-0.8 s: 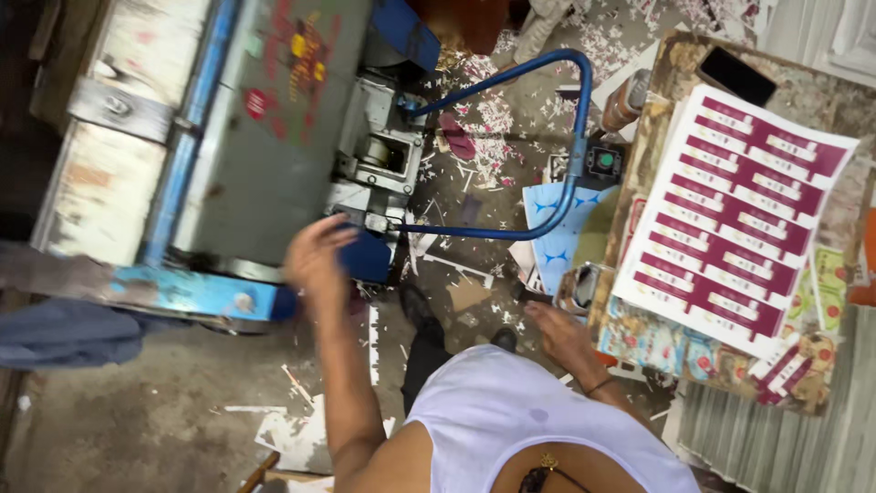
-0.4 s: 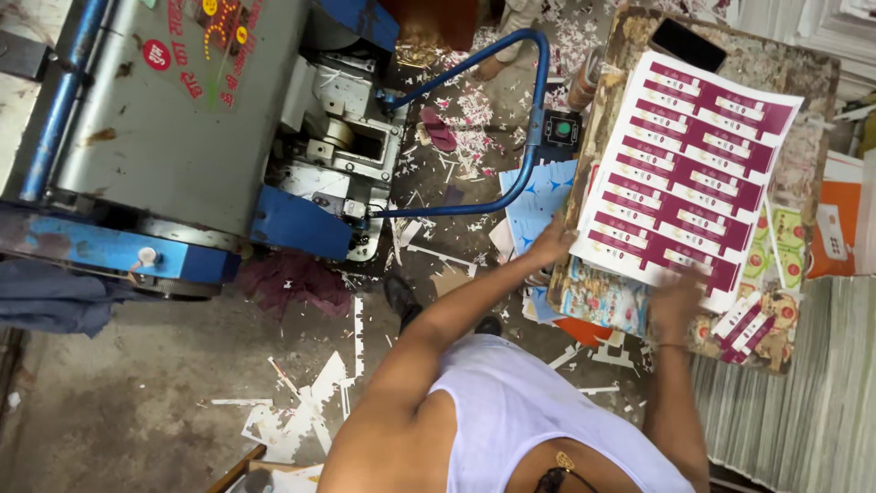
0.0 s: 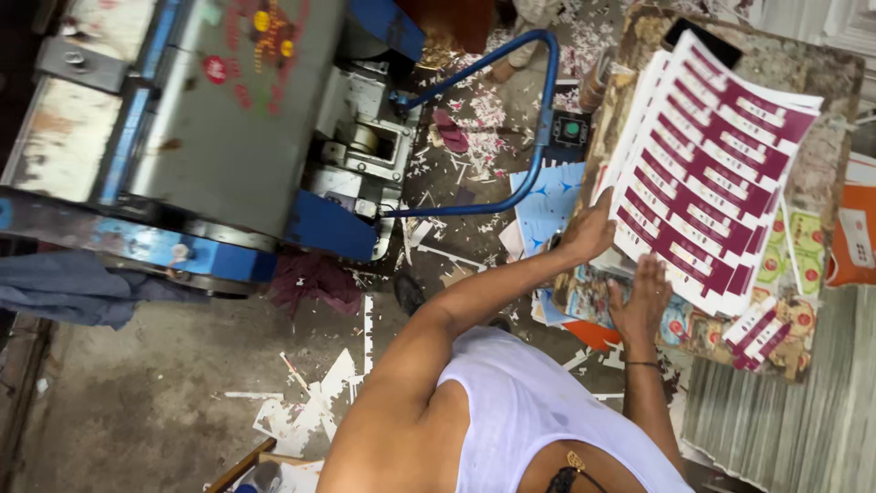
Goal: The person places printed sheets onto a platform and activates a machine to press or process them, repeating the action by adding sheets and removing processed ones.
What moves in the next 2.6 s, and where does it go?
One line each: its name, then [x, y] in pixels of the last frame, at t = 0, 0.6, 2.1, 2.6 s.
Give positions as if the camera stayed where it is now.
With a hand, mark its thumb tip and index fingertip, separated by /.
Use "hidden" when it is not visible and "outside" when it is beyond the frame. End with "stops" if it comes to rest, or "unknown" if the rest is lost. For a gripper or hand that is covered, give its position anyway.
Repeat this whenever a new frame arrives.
maroon and white printed sheet: [712, 171] [637, 152] [627, 195] [627, 195]
left hand: [605, 225]/[602, 192] [527, 198]/[537, 169] [484, 298]/[498, 277] [247, 215]/[208, 188]
right hand: [607, 279]/[642, 252] [599, 229]/[634, 211] [523, 283]/[522, 279] [485, 303]/[495, 305]

